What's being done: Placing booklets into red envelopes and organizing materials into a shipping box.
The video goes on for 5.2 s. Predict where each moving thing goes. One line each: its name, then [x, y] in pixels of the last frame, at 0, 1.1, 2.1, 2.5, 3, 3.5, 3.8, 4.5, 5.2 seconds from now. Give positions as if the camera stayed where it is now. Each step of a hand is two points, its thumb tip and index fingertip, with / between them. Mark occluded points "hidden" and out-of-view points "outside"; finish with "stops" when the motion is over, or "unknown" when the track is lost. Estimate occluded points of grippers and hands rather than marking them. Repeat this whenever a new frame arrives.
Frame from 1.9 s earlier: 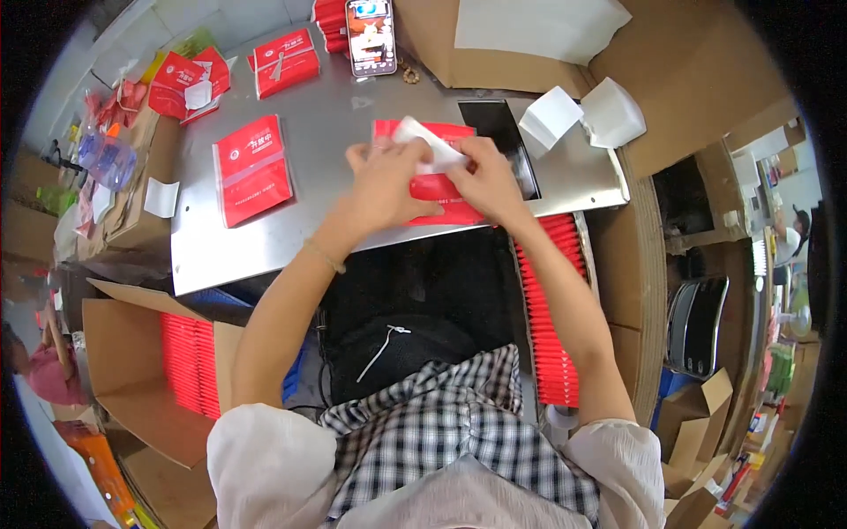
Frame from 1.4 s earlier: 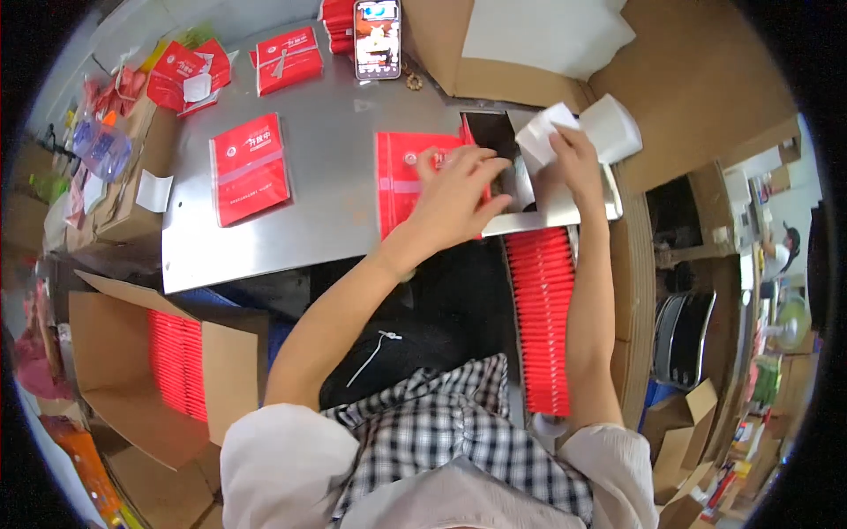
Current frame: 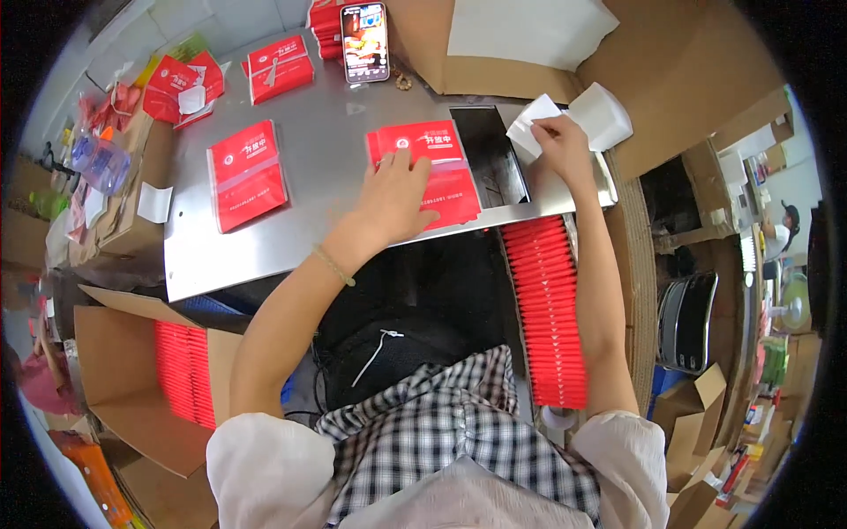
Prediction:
red envelope: hidden hidden [377, 167] [442, 180] [452, 146] hidden hidden hidden hidden
red envelope: hidden hidden hidden [379, 150] [379, 150] [422, 195] [417, 178] hidden hidden
red envelope: hidden hidden hidden hidden hidden hidden hidden [433, 182] [478, 157]
stack of white folded inserts: [532, 126] [536, 120] [536, 120] [531, 124] [530, 120] [535, 126] [535, 126] [535, 126] [538, 144]
white folded insert: hidden hidden hidden hidden hidden [427, 158] [416, 187] hidden hidden
left hand: [427, 216]/[422, 169] [416, 185]/[425, 170] [425, 228]/[426, 209] [434, 225]/[428, 176] [459, 176]/[449, 145] [397, 194]/[403, 176] [403, 209]/[406, 197] [427, 234]/[422, 182] [440, 198]/[428, 163]
right hand: [534, 127]/[537, 124] [517, 133]/[513, 106] [484, 180]/[465, 155] [536, 122]/[542, 111] [526, 138]/[527, 125] [459, 182]/[442, 159] [448, 192]/[418, 171] [503, 118]/[508, 105] [544, 164]/[544, 161]

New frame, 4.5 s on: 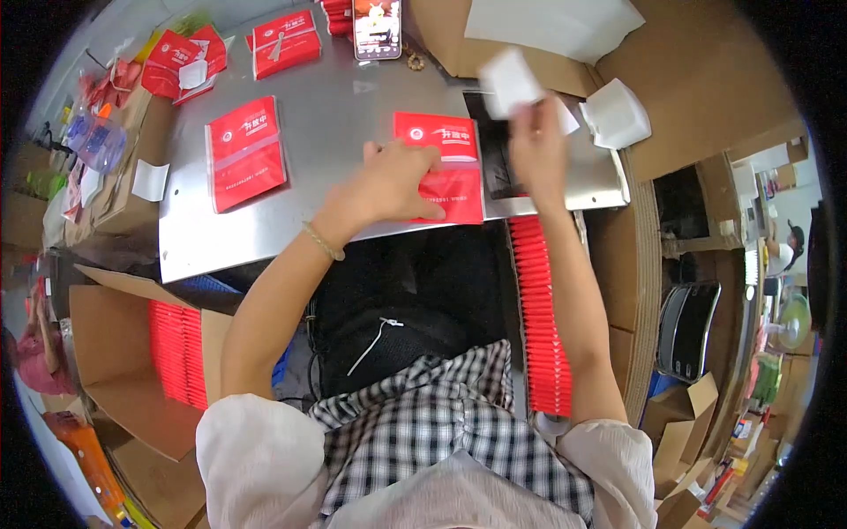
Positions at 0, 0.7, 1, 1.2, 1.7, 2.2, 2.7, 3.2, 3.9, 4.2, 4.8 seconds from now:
red envelope: [441, 168] [490, 145] hidden hidden hidden hidden hidden hidden hidden hidden hidden
red envelope: hidden [447, 159] [435, 176] [434, 174] [436, 174] [421, 163] [418, 176] [433, 165] [468, 131] [485, 150] hidden
red envelope: hidden hidden hidden hidden hidden hidden hidden hidden [443, 209] [432, 179] [440, 168]
stack of white folded inserts: [564, 116] [554, 136] [561, 140] [563, 140] [557, 107] [565, 148] [565, 148] hidden hidden hidden hidden
bundle of white folded inserts: [617, 114] [617, 114] [617, 114] [617, 114] [617, 114] [617, 114] [630, 88] [573, 124] [564, 119] [549, 121] [559, 131]
row of filled red envelopes: [540, 317] [540, 317] [540, 317] [540, 317] [540, 317] [540, 317] [560, 313] [552, 336] stops
left hand: [432, 222]/[429, 168] [447, 185]/[437, 148] [431, 194]/[422, 153] [429, 190]/[419, 151] [413, 183]/[413, 161] [424, 208]/[430, 188] [539, 262]/[532, 222] [447, 194]/[433, 171] [481, 168]/[469, 138] [434, 187]/[431, 155] [413, 164]/[419, 150]
right hand: [519, 106]/[525, 94] [557, 158]/[557, 154] [560, 155]/[564, 147] [564, 157]/[566, 156] [544, 158]/[555, 135] [450, 190]/[426, 169] [635, 125]/[650, 98] [574, 130]/[574, 116] [561, 124]/[562, 119] [548, 129]/[553, 119] [486, 180]/[469, 154]

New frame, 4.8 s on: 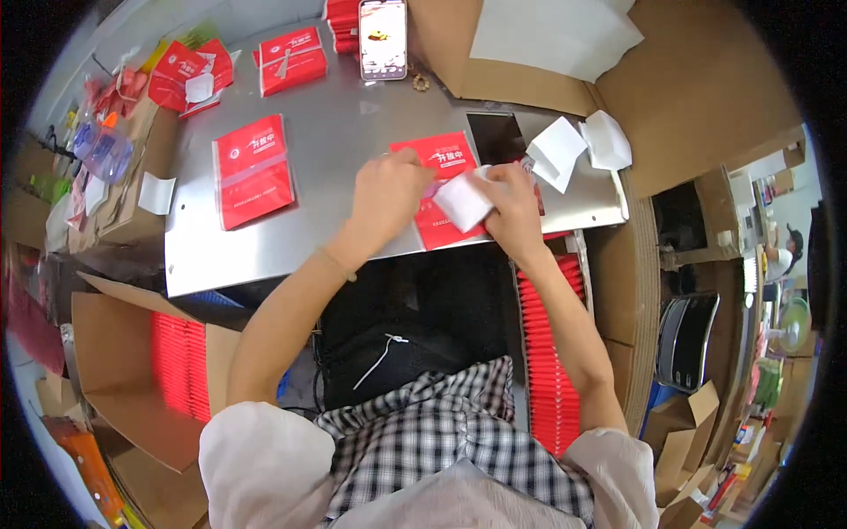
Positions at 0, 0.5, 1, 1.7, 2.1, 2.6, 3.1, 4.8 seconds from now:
red envelope: hidden hidden [450, 195] [484, 177] hidden hidden hidden hidden
stack of red envelopes: hidden hidden hidden [246, 172] [360, 166] [364, 183] stops
white folded insert: [463, 198] [459, 175] hidden hidden hidden hidden hidden hidden
left hand: [415, 186]/[420, 172] [443, 226]/[448, 202] [447, 235]/[444, 183] [225, 174]/[216, 154] [407, 188]/[410, 177] [431, 223]/[436, 196] [432, 228]/[425, 182] [428, 225]/[432, 208]
right hand: [485, 201]/[469, 176] [547, 150]/[555, 146] [472, 175]/[471, 164] [547, 157]/[547, 146] [472, 185]/[453, 163] [543, 160]/[541, 150] [549, 146]/[554, 136] [509, 172]/[494, 156]

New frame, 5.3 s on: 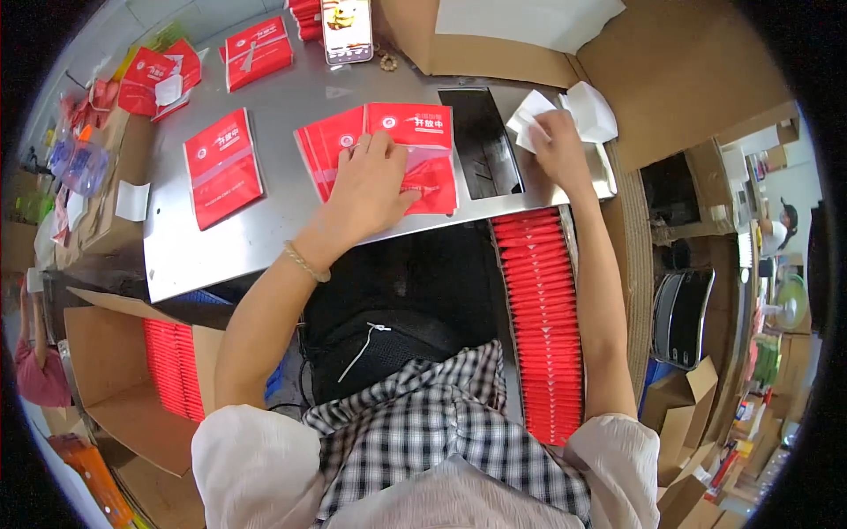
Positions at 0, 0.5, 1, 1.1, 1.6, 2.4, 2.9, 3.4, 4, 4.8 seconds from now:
red envelope: [413, 157] [408, 170] [469, 144] [456, 108] hidden hidden hidden hidden hidden hidden
bundle of white folded inserts: [531, 119] [536, 126] [536, 126] [536, 126] [527, 182] [429, 190] [393, 216] [435, 167] [425, 140] hidden
pile of white folded inserts: [590, 112] [590, 112] [581, 110] [585, 110] [544, 119] [551, 121] [551, 121] [551, 121] [551, 121] [543, 111]
white folded insert: hidden hidden hidden hidden [518, 233] [459, 263] [439, 268] [441, 151] [425, 140] hidden
left hand: [409, 193]/[398, 157] [402, 217]/[382, 173] [498, 178]/[492, 149] [536, 184]/[531, 136] [513, 177]/[519, 163] [431, 172]/[432, 156] [382, 194]/[398, 178] [411, 185]/[422, 134] [420, 151]/[406, 103] [407, 200]/[409, 173]
right hand: [535, 125]/[537, 116] [439, 172]/[433, 167] [587, 117]/[582, 86] [604, 125]/[604, 92] [561, 137]/[561, 133] [477, 254]/[483, 254] [454, 263]/[461, 261] [451, 189]/[477, 130] [448, 145]/[461, 86] [529, 139]/[528, 126]

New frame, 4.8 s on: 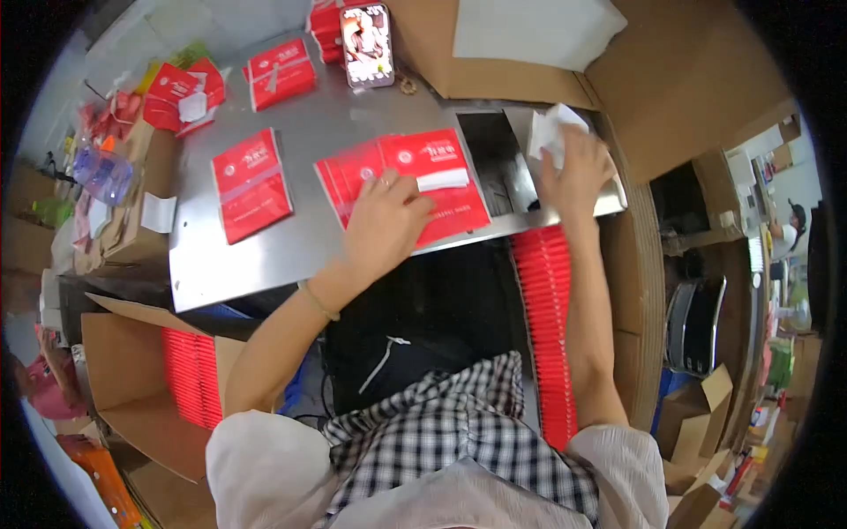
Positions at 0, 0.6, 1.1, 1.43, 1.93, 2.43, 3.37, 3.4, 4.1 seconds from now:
red envelope: [437, 185] [437, 176] [438, 178] [443, 189] [488, 181] hidden hidden hidden hidden
pile of white folded inserts: [556, 132] [556, 138] [550, 136] [561, 134] [545, 133] [552, 136] [552, 136] [552, 136] [539, 138]
left hand: [430, 219]/[432, 194] [436, 219]/[433, 173] [431, 220]/[426, 174] [433, 238]/[426, 185] [406, 212]/[406, 176] [415, 191]/[419, 181] [439, 230]/[429, 180] [440, 226]/[430, 180] [431, 198]/[439, 171]
right hand: [543, 160]/[543, 147] [617, 125]/[624, 116] [561, 122]/[570, 107] [466, 198]/[464, 190] [553, 135]/[557, 122] [451, 199]/[428, 178] [478, 181]/[477, 178] [487, 172]/[486, 167] [547, 149]/[546, 139]

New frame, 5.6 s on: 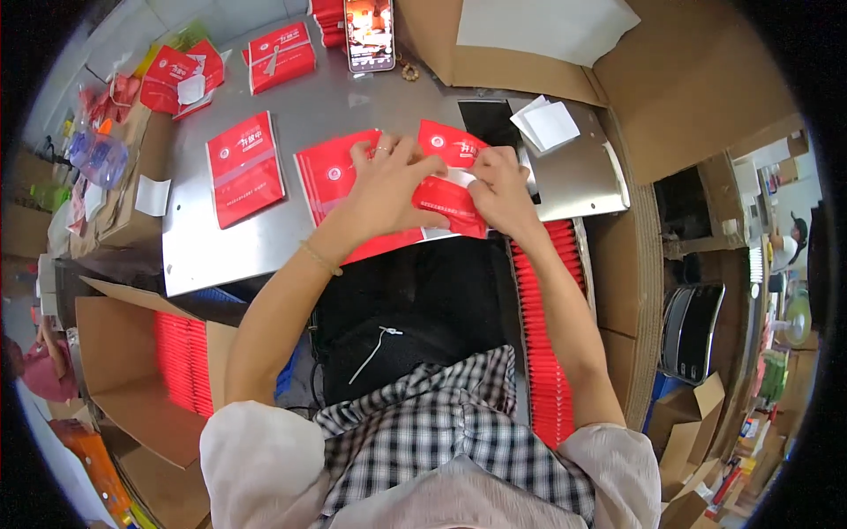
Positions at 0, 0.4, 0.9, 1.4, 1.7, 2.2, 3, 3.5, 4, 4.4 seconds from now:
red envelope: [451, 179] [480, 159] hidden hidden hidden hidden hidden hidden hidden hidden
red envelope: hidden [353, 191] [420, 185] [423, 180] hidden hidden hidden hidden hidden hidden
red envelope: hidden hidden hidden hidden [417, 169] [420, 182] [408, 189] stops
stack of red envelopes: [328, 183] [328, 183] [378, 186] [384, 138] stops
row of filled red envelopes: [548, 335] [548, 335] [548, 335] [548, 335] [548, 335] [548, 335] [571, 365] [568, 381] [565, 363] [566, 352]
left hand: [437, 226]/[431, 171] [441, 203]/[438, 165] [390, 181]/[399, 164] [422, 221]/[428, 187] [423, 207]/[412, 172] [415, 228]/[400, 184] [513, 371]/[533, 321] [507, 388]/[541, 379] [494, 388]/[532, 380] [531, 389]/[539, 328]
right hand: [473, 178]/[471, 175] [543, 143]/[545, 134] [440, 210]/[413, 193] [534, 135]/[537, 124] [562, 140]/[562, 128] [444, 182]/[444, 176] [543, 422]/[561, 437] [553, 414]/[576, 431] stops

